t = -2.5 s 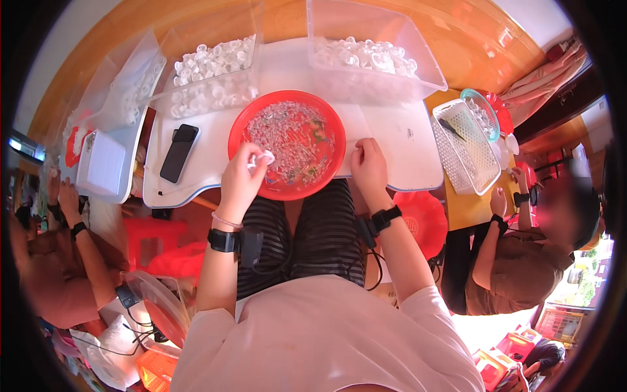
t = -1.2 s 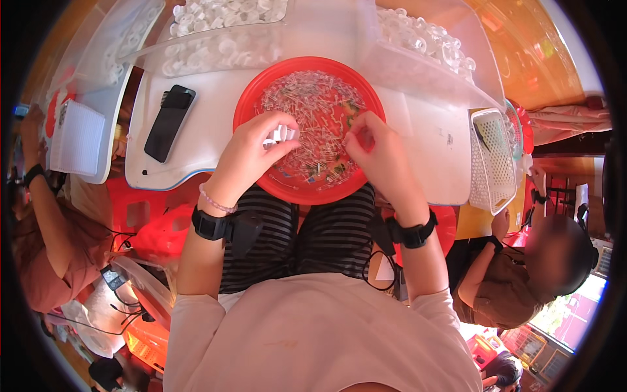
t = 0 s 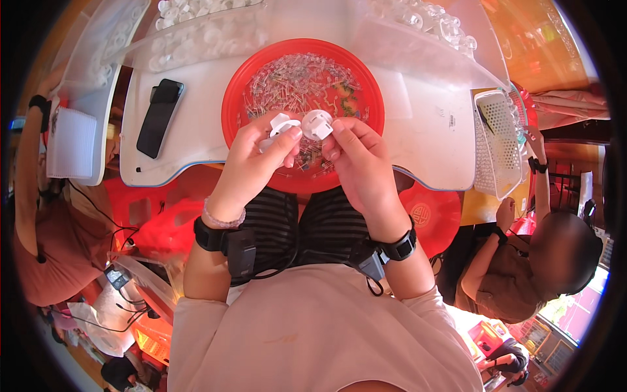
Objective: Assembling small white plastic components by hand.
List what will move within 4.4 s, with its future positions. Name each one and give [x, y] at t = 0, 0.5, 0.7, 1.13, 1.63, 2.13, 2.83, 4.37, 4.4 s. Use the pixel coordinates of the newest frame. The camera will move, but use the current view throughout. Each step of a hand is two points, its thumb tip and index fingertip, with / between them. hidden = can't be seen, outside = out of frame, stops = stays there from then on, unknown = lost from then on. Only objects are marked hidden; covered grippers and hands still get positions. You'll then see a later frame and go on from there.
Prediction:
white plastic housing: [316, 124] [302, 129] [303, 128] [313, 141] [319, 137] [324, 140] [322, 139] hidden hidden
white plastic housing: [282, 124] [276, 112] [279, 110] [284, 122] [289, 121] [296, 131] [308, 151] [262, 137] [261, 137]
clear LED with wire leads: hidden hidden [351, 126] [334, 147] [325, 148] [331, 147] hidden hidden hidden
left hand: [297, 128]/[303, 130] [289, 120]/[288, 123] [290, 119]/[285, 121] [295, 128]/[291, 135] [301, 129]/[297, 130] [301, 137]/[298, 129] [304, 151]/[306, 136] [269, 140]/[274, 124] [270, 142]/[275, 123]
right hand: [340, 126]/[327, 128] [338, 134]/[329, 125] [365, 120]/[352, 114] [348, 155]/[353, 140] [328, 159]/[342, 148] [333, 160]/[350, 149] [325, 158]/[339, 155] [302, 124]/[301, 111] [304, 125]/[302, 111]

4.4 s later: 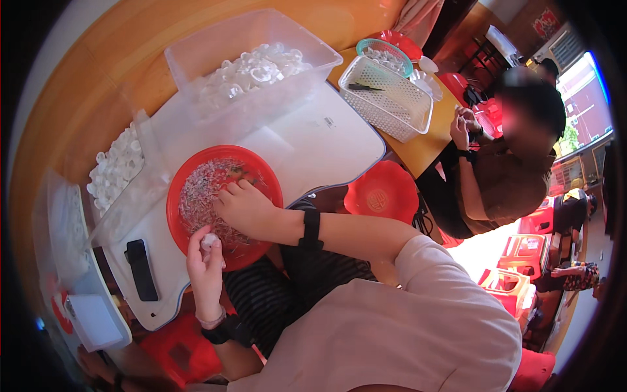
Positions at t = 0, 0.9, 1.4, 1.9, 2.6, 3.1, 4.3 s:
white plastic housing: [209, 242] [210, 244] [205, 248] [229, 235] [235, 235] [236, 242] [237, 242]
clear LED with wire leads: hidden hidden hidden hidden [243, 228] [235, 240] [242, 241]
left hand: [216, 241]/[211, 227] [218, 241]/[214, 232] [215, 246]/[210, 235] [238, 239]/[226, 219] [241, 240]/[228, 207] [239, 256]/[234, 213] [250, 257]/[238, 222]
right hand: [232, 213]/[224, 205] [236, 221]/[230, 209] [231, 227]/[225, 219] [245, 221]/[238, 215] [254, 229]/[245, 221] [248, 238]/[235, 231] [252, 246]/[241, 235]

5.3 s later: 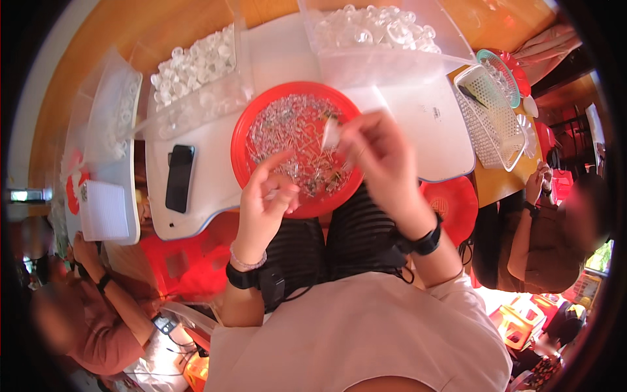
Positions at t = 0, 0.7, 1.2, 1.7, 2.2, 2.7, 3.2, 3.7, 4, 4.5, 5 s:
white plastic housing: hidden [272, 193] [271, 188] [283, 187] [295, 186] [305, 203] [310, 208] [312, 211] [309, 211] stops
white plastic housing: hidden hidden hidden hidden [279, 209] [283, 222] [286, 226] [288, 228] [286, 229] [287, 229] hidden
clear LED with wire leads: hidden hidden hidden hidden [318, 177] [316, 196] [316, 205] [316, 208] [317, 209] [316, 208] hidden
left hand: [303, 188]/[300, 174] [260, 182]/[274, 173] [275, 183]/[276, 174] [297, 191]/[294, 174] [306, 198]/[302, 164] [307, 218]/[314, 179] [317, 221]/[319, 190] [315, 226]/[318, 197] [311, 229]/[318, 200] [310, 228]/[316, 200] [309, 223]/[319, 193]
right hand: [345, 138]/[348, 135] [312, 127]/[309, 122] [316, 124]/[310, 117] [331, 140]/[325, 131] [328, 174]/[322, 167] [326, 197]/[323, 189] [327, 203]/[323, 195] [331, 207]/[324, 200] [335, 205]/[326, 201] [332, 203]/[323, 199] [330, 220]/[315, 208]

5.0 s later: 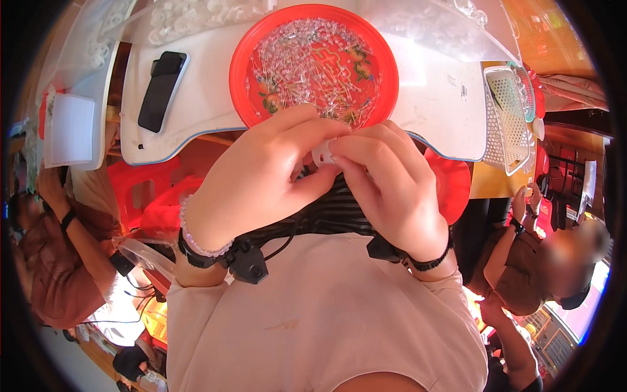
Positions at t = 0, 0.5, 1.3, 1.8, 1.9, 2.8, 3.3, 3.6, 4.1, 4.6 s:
white plastic housing: [324, 154] [330, 152] outside hidden hidden hidden hidden hidden hidden hidden
white plastic housing: hidden hidden [273, 133] [268, 134] [273, 138] [297, 114] [291, 118] [289, 122] [290, 125] [293, 133]
clear LED with wire leads: hidden hidden hidden hidden hidden [326, 105] [318, 117] [316, 120] [316, 123] [313, 133]
left hand: [320, 165]/[345, 130] [331, 170]/[334, 130] [282, 128]/[289, 106] [274, 140]/[287, 120] [276, 147]/[292, 128] [306, 131]/[303, 100] [303, 141]/[287, 99] [298, 147]/[280, 104] [302, 145]/[284, 106] [291, 148]/[290, 122]
right hand: [349, 166]/[342, 146] [348, 165]/[350, 153] outside [332, 62]/[328, 51] [327, 56]/[324, 43] [343, 106]/[336, 96] [322, 125]/[333, 114] [324, 126]/[337, 117] [323, 129]/[337, 119] [323, 146]/[336, 136]

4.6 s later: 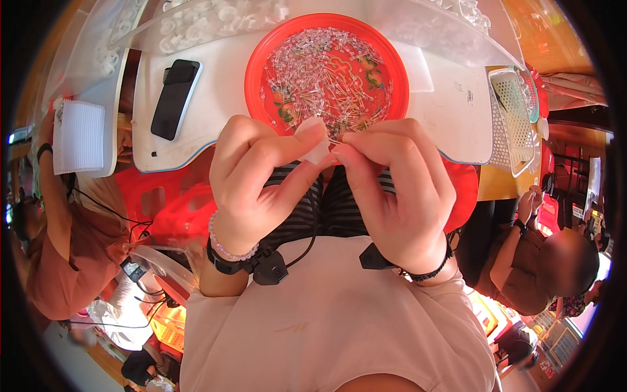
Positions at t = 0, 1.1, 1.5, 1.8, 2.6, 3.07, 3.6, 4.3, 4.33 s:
white plastic housing: hidden hidden hidden hidden hidden [284, 71] [316, 89] [312, 105] [312, 105]
left hand: [310, 155]/[312, 130] outside [212, 11]/outside [223, 19]/outside outside [285, 67]/[288, 62] [307, 99]/[316, 79] [303, 110]/[304, 99] [305, 111]/[305, 99]
right hand: [344, 153]/[358, 144] [483, 15]/[483, 15] [450, 65]/[451, 47] [424, 96]/[427, 85] [422, 88]/[420, 83] [423, 89]/[421, 84] [384, 73]/[387, 66] [380, 92]/[384, 86] [377, 96]/[380, 89]

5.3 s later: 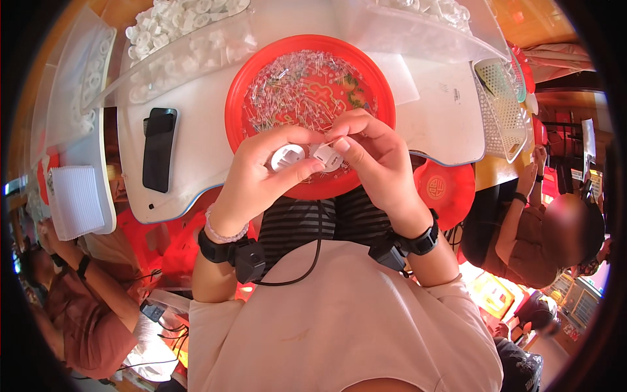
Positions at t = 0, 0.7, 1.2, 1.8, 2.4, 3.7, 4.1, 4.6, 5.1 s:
white plastic housing: [327, 157] [323, 154] [329, 161] [319, 146] hidden hidden hidden hidden hidden
white plastic housing: [287, 158] [285, 180] [302, 207] [293, 169] [282, 160] hidden [307, 139] [312, 134] [330, 143]
clear LED with wire leads: [328, 143] [340, 157] hidden hidden hidden hidden hidden hidden hidden
clear LED with wire leads: hidden hidden hidden hidden hidden hidden hidden [341, 117] [354, 149]
left hand: [315, 168]/[316, 138] [311, 172]/[309, 152] [321, 175]/[324, 161] [322, 163]/[321, 140] [281, 151]/[289, 163] [295, 139]/[300, 117] [309, 145]/[307, 118] [316, 144]/[303, 129] [336, 158]/[310, 151]
right hand: [339, 142]/[332, 133] [344, 164]/[358, 151] [337, 172]/[353, 168] [335, 147]/[341, 145] [444, 6]/[452, 2] [353, 132]/[345, 118] [354, 124]/[348, 110] [353, 120]/[350, 110] [365, 144]/[368, 138]

